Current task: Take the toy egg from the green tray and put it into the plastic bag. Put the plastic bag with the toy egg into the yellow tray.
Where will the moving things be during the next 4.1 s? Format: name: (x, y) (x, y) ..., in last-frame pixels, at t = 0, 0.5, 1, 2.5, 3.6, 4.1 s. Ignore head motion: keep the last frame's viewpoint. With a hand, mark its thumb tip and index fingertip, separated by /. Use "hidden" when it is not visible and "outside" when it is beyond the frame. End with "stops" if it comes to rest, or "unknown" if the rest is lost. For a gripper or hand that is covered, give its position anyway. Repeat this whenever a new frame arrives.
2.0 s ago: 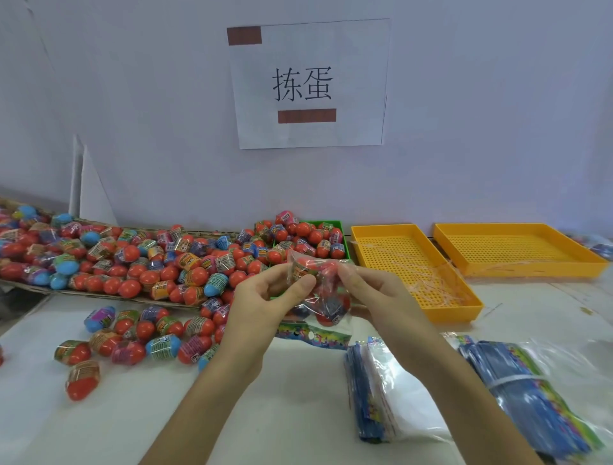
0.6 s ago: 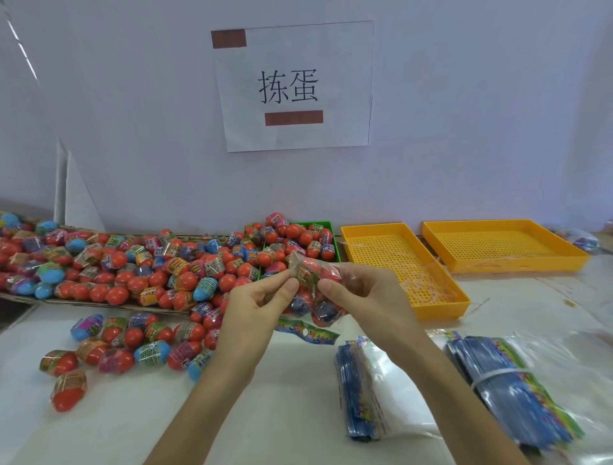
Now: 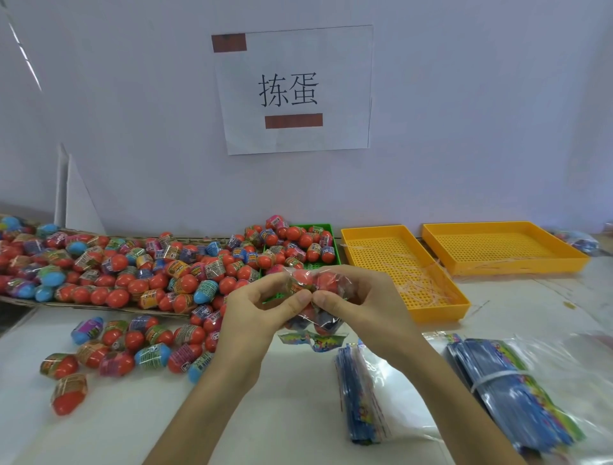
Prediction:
clear plastic bag of toy eggs: (312, 305) (310, 324) (428, 332) hidden hidden hidden
clear plastic bag with colorful header: hidden hidden hidden (409, 391) (292, 287) (297, 299)
left hand: (306, 297)/(306, 279) (313, 290)/(311, 277) (281, 286)/(294, 290) (356, 337)/(347, 327) (254, 264)/(270, 263) (299, 284)/(298, 292)
right hand: (311, 290)/(308, 271) (316, 295)/(313, 284) (435, 282)/(420, 278) (374, 335)/(376, 329) (325, 298)/(323, 286) (304, 290)/(306, 228)

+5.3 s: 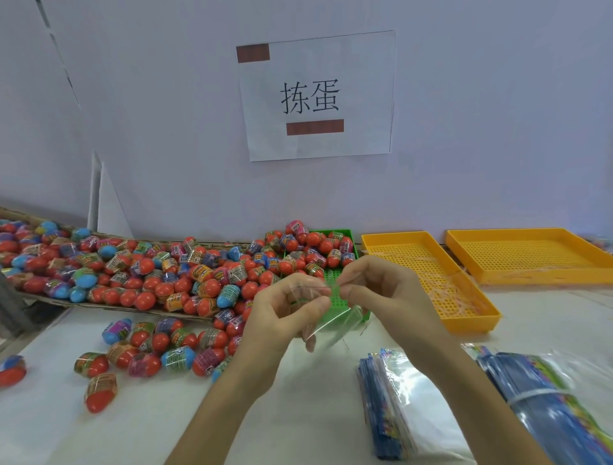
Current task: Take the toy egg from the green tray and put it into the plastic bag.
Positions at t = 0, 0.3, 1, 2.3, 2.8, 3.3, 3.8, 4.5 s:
clear plastic bag with colorful header: (330, 314) (323, 309) (332, 324) (330, 319) (325, 313) (328, 314) (308, 323) (298, 334)
red toy egg with blue wrapper: hidden hidden hidden (320, 272) (325, 287) (327, 305) (320, 299) (319, 316)
left hand: (331, 303)/(333, 298) (312, 288)/(319, 287) (339, 321)/(339, 308) (321, 308)/(321, 303) (321, 304)/(315, 297) (318, 299)/(308, 292) (312, 284)/(276, 242) (305, 285)/(314, 279)
right hand: (338, 289)/(336, 287) (334, 310)/(323, 299) (345, 303)/(339, 294) (327, 281)/(318, 258) (322, 303)/(314, 270) (324, 297)/(317, 294) (326, 276)/(319, 275) (317, 297)/(315, 283)

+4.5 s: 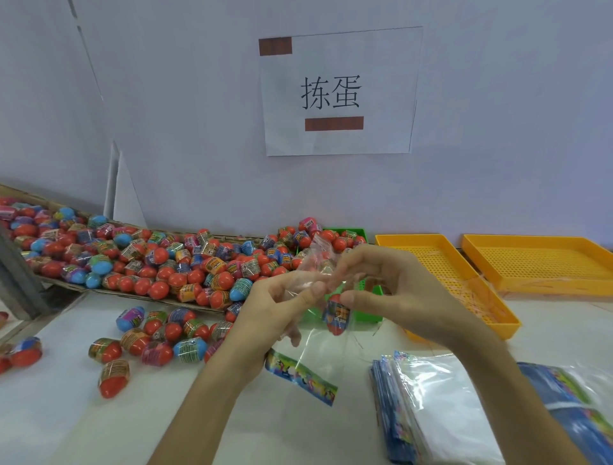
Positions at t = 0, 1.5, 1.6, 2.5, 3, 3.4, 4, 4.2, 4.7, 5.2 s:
clear plastic bag with colorful header: (314, 331) (322, 292) (323, 292) (295, 266) (311, 269) (322, 279) (324, 288) (322, 283) (332, 299) (303, 276)
red toy egg with blue wrapper: (336, 314) (335, 300) (335, 302) (307, 281) (325, 288) (330, 297) (333, 310) (333, 306) (333, 323) (312, 295)
red toy egg with blue wrapper: hidden hidden hidden hidden (372, 214) (346, 223) (338, 283) (332, 277) (342, 296) (314, 262)
left hand: (323, 282)/(331, 277) (329, 300)/(339, 303) (327, 301)/(338, 303) (298, 273)/(306, 259) (316, 298)/(317, 261) (324, 309)/(326, 268) (331, 295)/(330, 270) (330, 298)/(330, 273) (331, 319)/(336, 287) (311, 292)/(307, 267)
right hand: (335, 295)/(333, 280) (342, 280)/(350, 279) (344, 282)/(350, 282) (317, 277)/(316, 273) (364, 218)/(375, 200) (340, 231)/(354, 214) (335, 229)/(334, 266) (333, 248)/(339, 268) (331, 287)/(329, 295) (343, 251)/(337, 246)

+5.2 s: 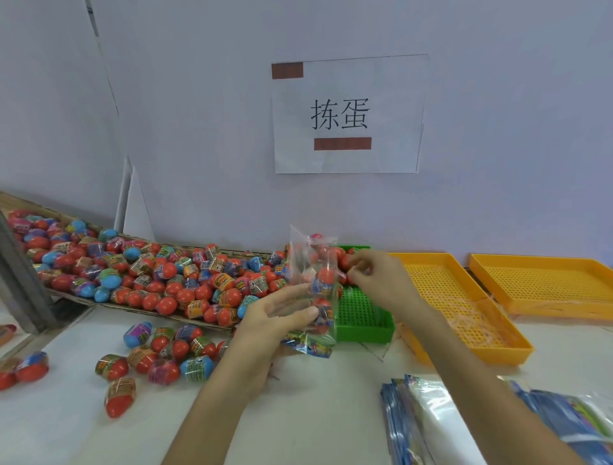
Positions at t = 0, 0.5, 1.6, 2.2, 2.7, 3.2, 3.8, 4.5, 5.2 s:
clear plastic bag with colorful header: (312, 295) (320, 297) (325, 300) (328, 305) (330, 303) (326, 306) (322, 304) (315, 295) (281, 288)
red toy egg with blue wrapper: (322, 315) (328, 320) (336, 321) (339, 325) (342, 317) (339, 323) (333, 326) (331, 316) (299, 297)
red toy egg with blue wrapper: (324, 282) (333, 285) (336, 285) (339, 293) (339, 288) (341, 293) (336, 298) (335, 285) (285, 267)
red toy egg with dark green wrapper: hidden (369, 237) (315, 275) (315, 285) (320, 287) (315, 295) (310, 305) (305, 312) (294, 306)
left hand: (320, 313)/(317, 287) (332, 323)/(325, 289) (328, 301)/(330, 282) (326, 292)/(337, 282) (313, 280)/(340, 286) (298, 272)/(329, 275) (296, 273)/(325, 273) (323, 299)/(313, 269) (285, 283)/(277, 268)
right hand: (351, 269)/(344, 265) (369, 243)/(377, 224) (321, 252)/(314, 262) (317, 270)/(314, 269) (319, 265)/(315, 262) (324, 269)/(314, 278) (314, 291)/(293, 232) (330, 251)/(305, 229) (310, 297)/(308, 278)

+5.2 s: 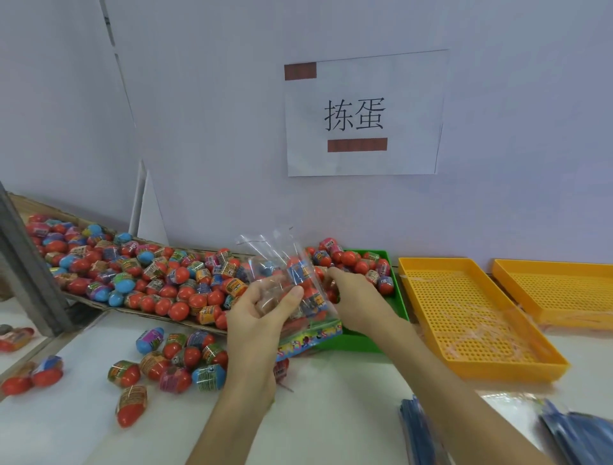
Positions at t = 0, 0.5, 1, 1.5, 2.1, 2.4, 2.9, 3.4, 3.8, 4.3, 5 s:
clear plastic bag with colorful header: (295, 295) (318, 296) (320, 297) (318, 299) (314, 308) (310, 305) (334, 309) (321, 322) (310, 336) (321, 337) (317, 338)
red toy egg with blue wrapper: (314, 306) (337, 315) (336, 315) (332, 315) (331, 317) (325, 315) (361, 319) (343, 335) (327, 357) (336, 359) (325, 362)
red toy egg with blue wrapper: (299, 274) (330, 280) (331, 285) (329, 290) (325, 287) (318, 289) (338, 296) (331, 307) (325, 326) (337, 329) (328, 334)
red toy egg with dark green wrapper: (309, 315) (300, 311) (304, 307) (306, 315) (309, 325) (302, 322) (338, 328) (321, 343) (302, 355) (311, 354) hidden
red toy egg with pink wrapper: hidden (335, 202) (310, 263) (301, 292) (304, 299) (296, 296) (318, 313) (309, 320) (300, 328) (311, 329) (306, 331)
left hand: (300, 290)/(291, 274) (334, 305)/(320, 269) (333, 300)/(310, 260) (322, 288)/(315, 263) (313, 281)/(310, 276) (297, 286)/(305, 275) (296, 283)/(305, 272) (284, 277)/(297, 276) (283, 280)/(300, 285) (294, 281)/(317, 282) (296, 280)/(318, 283)
right hand: (324, 303)/(322, 284) (337, 206)/(347, 185) (305, 249)/(314, 246) (305, 275)/(294, 236) (334, 251)/(318, 251) (330, 247)/(325, 257) (334, 240)/(334, 267) (334, 247)/(336, 274) (297, 270)/(281, 275) (301, 278)/(296, 281) (299, 281)/(296, 281)

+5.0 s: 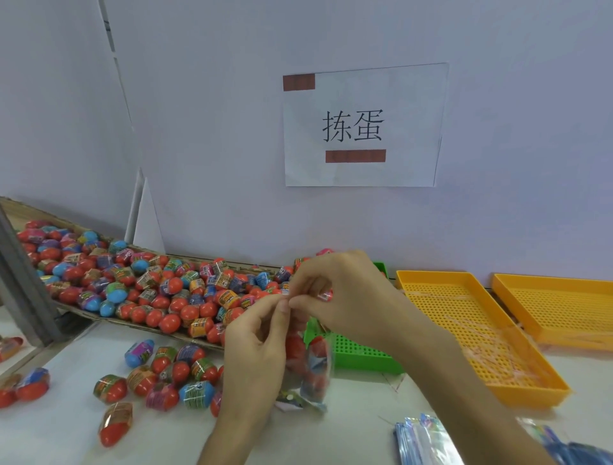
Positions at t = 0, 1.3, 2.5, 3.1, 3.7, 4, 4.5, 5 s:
clear plastic bag with colorful header: (306, 360) (295, 368) (304, 357) (321, 360) (347, 358) (351, 359) (360, 359) (371, 358)
red toy egg with blue wrapper: (314, 385) hidden (319, 387) (336, 387) (363, 381) (371, 382) (384, 388) (395, 391)
red toy egg with blue wrapper: (318, 355) hidden (321, 345) (337, 347) (354, 339) (358, 343) (373, 345) (383, 346)
red toy egg with dark green wrapper: hidden hidden (291, 385) (308, 385) (336, 375) (340, 383) (353, 388) (362, 388)
red toy egg with pink wrapper: (295, 351) hidden (295, 350) (312, 354) (327, 340) (332, 346) (344, 351) (351, 349)
left hand: (286, 298)/(309, 301) (288, 301)/(303, 314) (266, 296)/(289, 298) (282, 297)/(306, 295) (331, 302)/(340, 293) (347, 335)/(352, 326) (339, 320)/(352, 311) (338, 326)/(342, 313)
right hand: (290, 298)/(287, 298) (308, 291)/(311, 293) (581, 207)/(559, 213) (349, 325)/(344, 325) (377, 318)/(372, 321) (371, 320)/(372, 312) (382, 313)/(370, 324) (391, 312)/(383, 324)

